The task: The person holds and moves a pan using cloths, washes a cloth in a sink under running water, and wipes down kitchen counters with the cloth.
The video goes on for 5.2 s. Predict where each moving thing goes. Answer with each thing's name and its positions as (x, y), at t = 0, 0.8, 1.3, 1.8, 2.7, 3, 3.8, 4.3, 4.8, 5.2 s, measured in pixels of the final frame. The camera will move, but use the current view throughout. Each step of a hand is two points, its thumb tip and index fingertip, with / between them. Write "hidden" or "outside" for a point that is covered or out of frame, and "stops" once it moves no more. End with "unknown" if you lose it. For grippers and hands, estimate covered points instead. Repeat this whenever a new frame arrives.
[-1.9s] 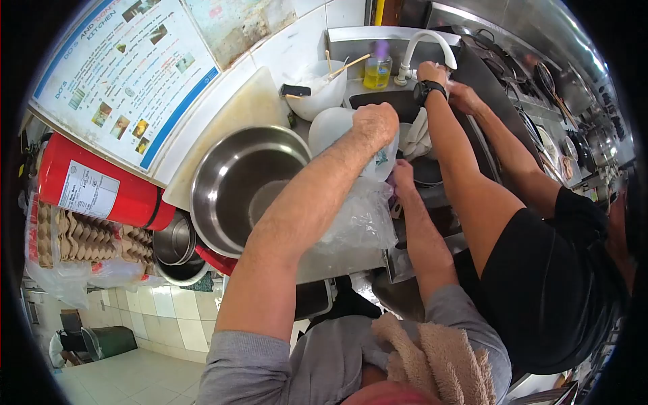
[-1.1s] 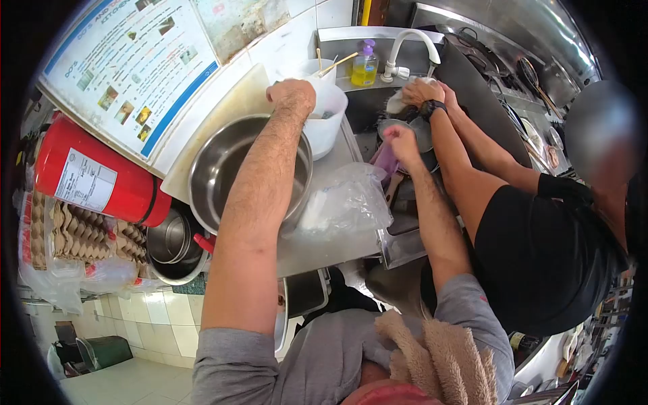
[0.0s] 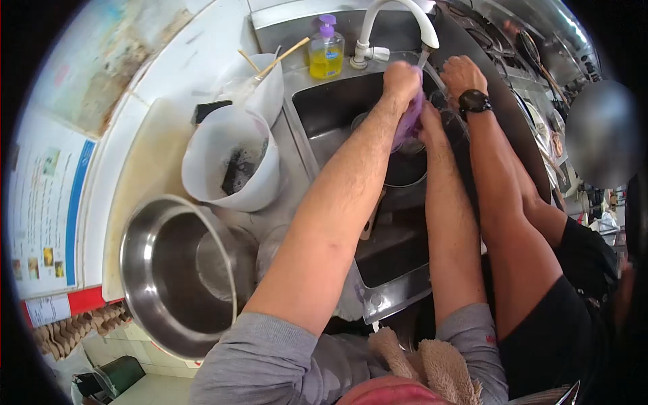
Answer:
purple cloth: (408, 114) (410, 102) (405, 98) (405, 107) (392, 112) (400, 122) (414, 111) (407, 107) (404, 103) (409, 96)
left hand: (412, 76)/(411, 76) (399, 74)/(405, 79) (418, 76)/(422, 79) (416, 98)/(414, 93) (408, 80)/(407, 84) (420, 60)/(420, 75) (431, 96)/(416, 87) (420, 94)/(418, 91) (411, 92)/(400, 88) (418, 80)/(411, 79)
right hand: (450, 81)/(449, 80) (478, 77)/(470, 70) (411, 91)/(410, 84) (434, 97)/(432, 87) (411, 106)/(415, 98) (405, 107)/(397, 104) (422, 98)/(407, 91) (415, 98)/(402, 94) (391, 107)/(406, 96) (429, 92)/(417, 92)

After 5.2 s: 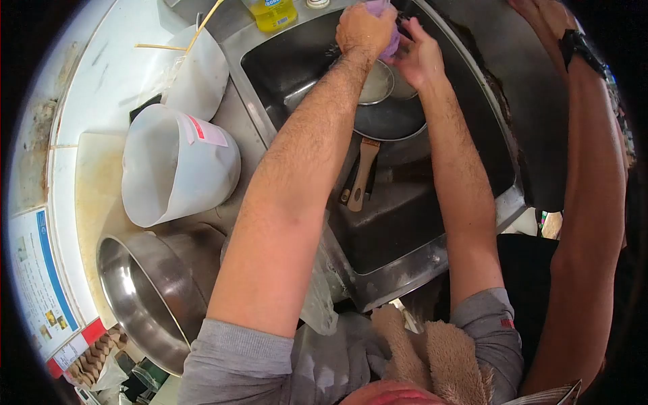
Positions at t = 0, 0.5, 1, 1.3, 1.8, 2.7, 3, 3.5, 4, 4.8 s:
purple cloth: (385, 28) (382, 64) (398, 152) (387, 307) (427, 386) (541, 351) (559, 348) (571, 306) (595, 267) (609, 221)
nested empty steel bowls: hidden hidden hidden hidden (601, 262) (601, 262) (601, 262) (601, 262) (601, 262) (612, 207)
left hand: (392, 6)/(384, 7) (413, 47)/(407, 32) (411, 147)/(395, 132) (419, 324)/(412, 293) (418, 387)/(424, 375) (541, 358)/(546, 354) (568, 343)/(573, 341) (586, 272)/(587, 269) (608, 259)/(604, 257) (613, 196)/(612, 195)
right hand: (412, 20)/(397, 23) (403, 55)/(381, 38) (354, 185)/(358, 165) (337, 313)/(370, 293) (432, 393)/(438, 386) (546, 336)/(545, 336) (564, 348)/(566, 343) (577, 299)/(575, 308) (597, 260)/(598, 263) (609, 216)/(612, 216)

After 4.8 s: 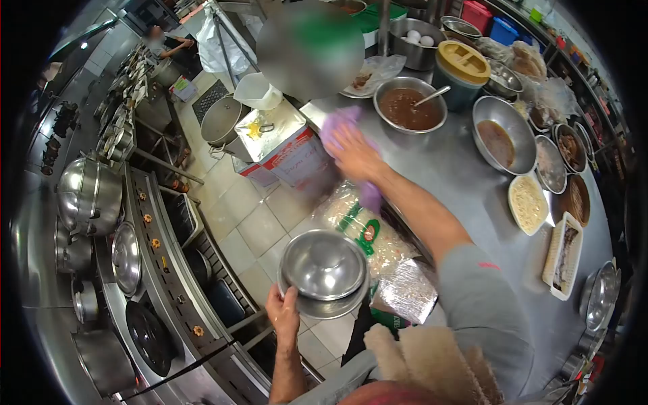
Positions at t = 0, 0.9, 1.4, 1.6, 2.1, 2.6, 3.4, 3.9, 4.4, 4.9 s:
purple cloth: (349, 147) (534, 349) (535, 383) (540, 387) outside (520, 385) (518, 365) (509, 367) (517, 385) (506, 360)
nested empty steel bowls: (324, 271) (460, 194) (480, 193) stops
stack of metal plates: hidden hidden hidden hidden (518, 398) (519, 384) (529, 382) (523, 375) (520, 373) (522, 381)
left hand: (292, 288)/(292, 284) (439, 207)/(433, 208) (503, 364)/(499, 360) (488, 399)/(488, 395) (499, 384)/(496, 381) (512, 366)/(517, 362) (532, 366)/(532, 362) (523, 354)/(522, 353) (516, 354)/(517, 350) (522, 361)/(521, 359)
right hand: (339, 161)/(328, 139) (532, 355)/(541, 347) (544, 388)/(546, 386) (532, 385)/(539, 385) outside (518, 380)/(521, 380) (518, 365)/(523, 362) (502, 370)/(508, 368) (529, 378)/(533, 379) (504, 359)/(506, 356)

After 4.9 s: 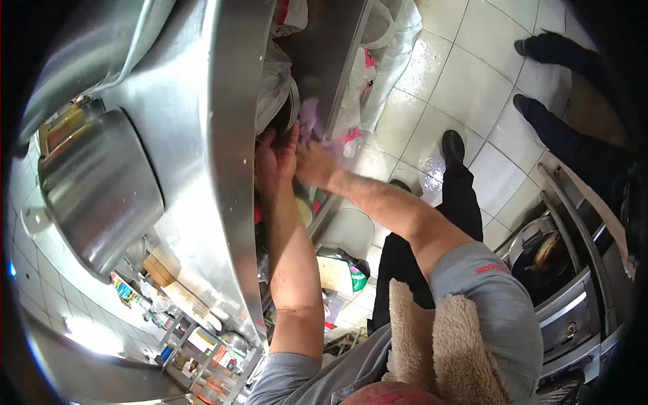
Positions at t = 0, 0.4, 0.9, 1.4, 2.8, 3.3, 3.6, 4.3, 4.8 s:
purple cloth: (313, 130) (307, 161) (327, 215) (293, 358) (240, 332) (240, 332) (241, 349) (211, 327) (194, 319)
black metal drinking flask: hidden hidden hidden hidden hidden (279, 331) (288, 359) outside outside
left hand: (270, 130)/(275, 116) (329, 215)/(324, 207) (296, 225)/(290, 221) (321, 263)/(321, 250) (271, 295)/(274, 298) (273, 328)/(282, 332) (282, 355)/(290, 361) outside outside
right hand: (302, 169)/(298, 161) (318, 162)/(305, 160) (312, 192)/(303, 189) (266, 353)/(260, 342) (265, 340)/(249, 338) (264, 341)/(250, 340) (259, 356)/(247, 351) (225, 332)/(216, 327) (219, 325)/(209, 322)

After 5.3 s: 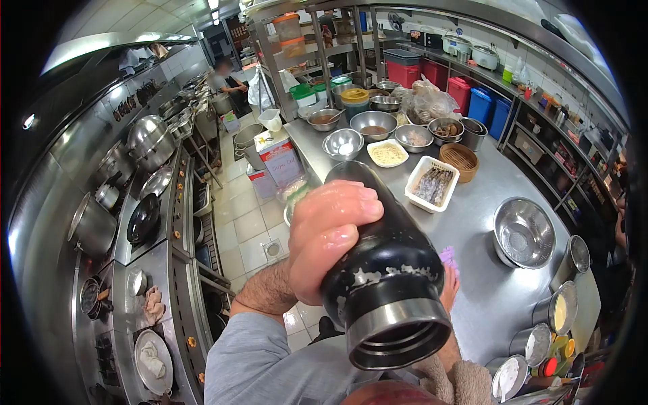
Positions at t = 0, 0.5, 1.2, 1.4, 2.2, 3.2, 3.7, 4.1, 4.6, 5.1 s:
purple cloth: (448, 261) (447, 259) (452, 257) (452, 256) hidden (432, 273) (430, 273) (424, 267) (385, 219) (386, 214)
black metal drinking flask: (381, 263) (387, 276) (370, 314) (335, 339) (262, 293) (280, 222) (353, 244) hidden hidden hidden
left hand: (385, 262)/(352, 230) (387, 273)/(360, 243) (426, 312)/(344, 345) (438, 332)/(289, 364) (381, 283)/(171, 364) (300, 226)/(271, 214) (362, 251)/(348, 238) (386, 248)/(384, 239) (288, 281)/(291, 268) (226, 212)/(225, 210)
right hand: (429, 281)/(437, 267) (433, 277)/(443, 262) (433, 276)/(443, 263) (432, 277)/(442, 263) (432, 277)/(443, 263) (430, 274)/(440, 260) (429, 273)/(437, 259) (422, 270)/(430, 256) (385, 218)/(392, 211) (284, 153)/(288, 147)

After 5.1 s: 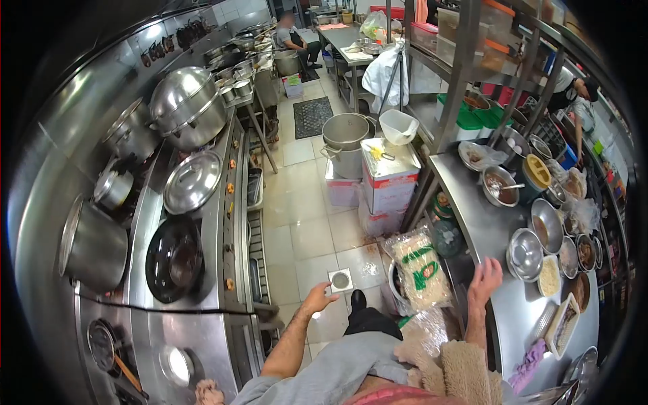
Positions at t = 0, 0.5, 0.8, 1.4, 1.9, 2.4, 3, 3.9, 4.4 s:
left hand: (337, 297)/(328, 284) (279, 188)/(272, 180) (272, 131)/(269, 126) (290, 77)/(290, 74) (316, 51)/(318, 50) (367, 33)/(369, 34) (394, 17)/(398, 21) (448, 75)/(446, 76) (488, 82)/(487, 83)
right hand: (480, 266)/(487, 258) (311, 148)/(310, 142) (324, 124)/(326, 122) (328, 80)/(331, 78) (354, 81)/(358, 80) (415, 71)/(418, 71) (441, 88)/(443, 90) (489, 92)/(490, 94) (517, 130)/(515, 132)

